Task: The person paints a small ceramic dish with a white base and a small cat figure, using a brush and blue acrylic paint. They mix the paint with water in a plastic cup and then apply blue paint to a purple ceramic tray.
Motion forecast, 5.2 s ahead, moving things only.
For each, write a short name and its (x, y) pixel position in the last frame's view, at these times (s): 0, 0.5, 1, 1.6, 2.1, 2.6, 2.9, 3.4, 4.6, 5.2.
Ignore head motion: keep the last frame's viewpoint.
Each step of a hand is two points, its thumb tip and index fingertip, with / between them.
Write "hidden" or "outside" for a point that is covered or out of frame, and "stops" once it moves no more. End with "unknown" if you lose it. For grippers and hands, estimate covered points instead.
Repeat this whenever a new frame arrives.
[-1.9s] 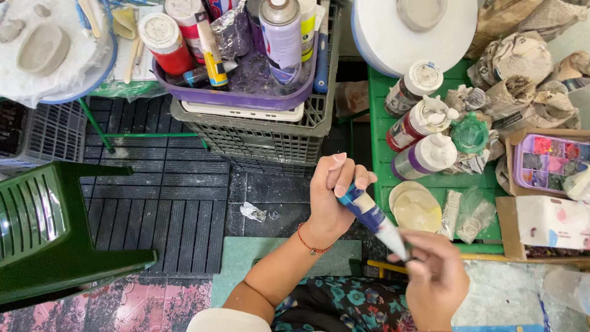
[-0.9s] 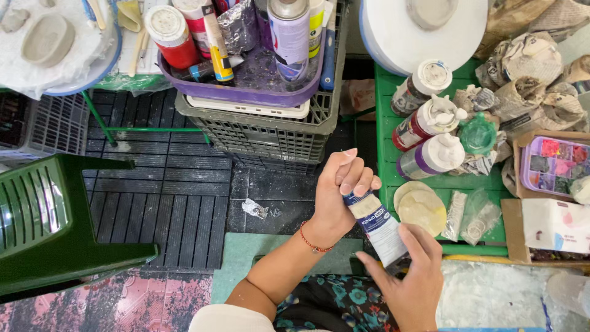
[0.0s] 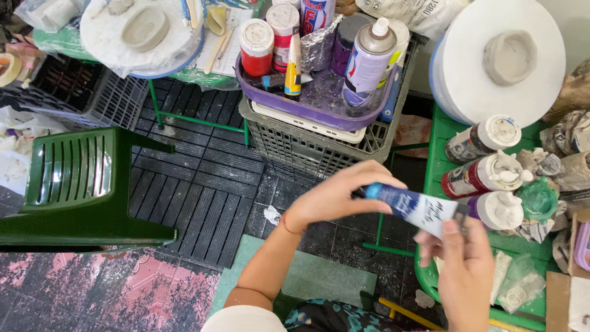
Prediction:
blue and white paint tube: (415, 207) (328, 71) (321, 83) (321, 83) (321, 83) (321, 83) (321, 83) (321, 83) hidden hidden
black and white paint tube: (278, 81) (278, 81) (272, 79) (278, 63) (273, 37) (286, 54) (286, 54) hidden hidden hidden
left hand: (385, 211)/(396, 185) (320, 85)/(306, 64) (270, 83)/(270, 72) (276, 73)/(279, 60) (284, 54)/(275, 35) (283, 77)/(275, 68) (364, 152)/(384, 142) (510, 292)/(511, 225) outside outside
right hand: (448, 226)/(437, 222) (354, 259)/(360, 228) (349, 267)/(351, 240) (343, 186)/(345, 163) (349, 192)/(352, 173) (353, 198)/(360, 177) (390, 199)/(395, 171) (512, 314)/(530, 258) outside outside

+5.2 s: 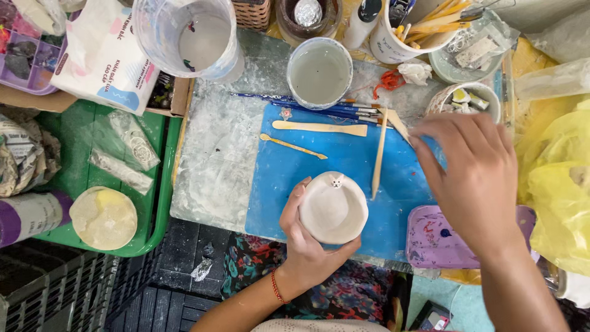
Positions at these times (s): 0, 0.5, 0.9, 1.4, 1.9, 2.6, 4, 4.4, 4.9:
blue-handled flat paintbrush: (309, 103) (313, 111) (361, 124) outside (541, 231) (513, 212) (225, 173) (360, 208) (500, 190)
clear paint-stained plastic cup: (192, 35) (192, 35) (192, 35) (192, 35) (192, 35) (192, 35) (273, 169) (366, 200) (462, 193)
left hand: (359, 231)/(301, 193) (358, 233)/(297, 224) (360, 232)/(306, 224) (377, 248)/(315, 202) (316, 189)/(297, 152) (328, 202)/(308, 162) (295, 217)/(151, 164) (386, 252)/(329, 167) (483, 253)/(484, 138)
right hand: (416, 143)/(424, 136) (366, 123)/(376, 122) (421, 147)/(435, 140) (543, 174)/(541, 173) (473, 213)/(475, 209) (528, 194)/(526, 186) (276, 200)/(243, 181) (385, 229)/(367, 211) (489, 198)/(496, 193)

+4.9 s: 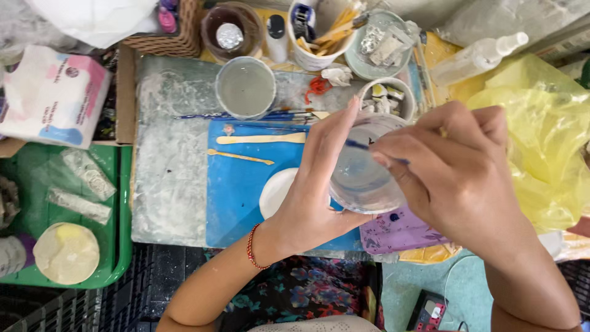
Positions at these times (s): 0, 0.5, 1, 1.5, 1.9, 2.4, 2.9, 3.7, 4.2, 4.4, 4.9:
blue-handled flat paintbrush: (373, 151) (387, 175) (405, 160) (404, 156) (479, 197) (470, 205) (459, 206) (445, 219) (444, 208) (498, 248) (465, 279)
clear paint-stained plastic cup: (369, 164) (387, 162) (395, 159) (399, 163) (396, 168) stops
left hand: (388, 212)/(348, 110) (399, 203)/(383, 120) (406, 200)/(382, 119) (401, 207)/(366, 127) (391, 291)/(391, 275) (396, 262)/(375, 240) (391, 260)/(375, 232) (396, 263)/(384, 226) (397, 265)/(385, 223) (393, 262)/(381, 226) (387, 263)/(378, 229)
right hand: (383, 163)/(380, 156) (393, 176)/(391, 168) (401, 162)/(404, 155) (410, 167)/(414, 161) (529, 214)/(513, 202) (506, 211)/(498, 202) (505, 229)/(493, 212) (452, 230)/(466, 230) (459, 207)/(468, 205) (537, 263)/(530, 243) (477, 278)/(500, 292)

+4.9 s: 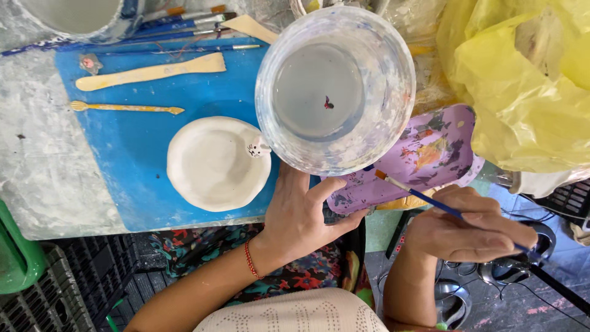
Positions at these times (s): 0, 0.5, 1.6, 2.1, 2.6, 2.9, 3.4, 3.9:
blue-handled flat paintbrush: (456, 214) (460, 221) (472, 187) (472, 184) stops
left hand: (359, 214)/(341, 178) (360, 211)/(340, 173) (361, 210)/(340, 169) (363, 207)/(341, 167) (362, 208)/(348, 166) stops
right hand: (471, 213)/(498, 224) (486, 240)/(477, 218) (531, 195)/(496, 187) (528, 193)/(498, 185) (523, 193)/(492, 185) stops

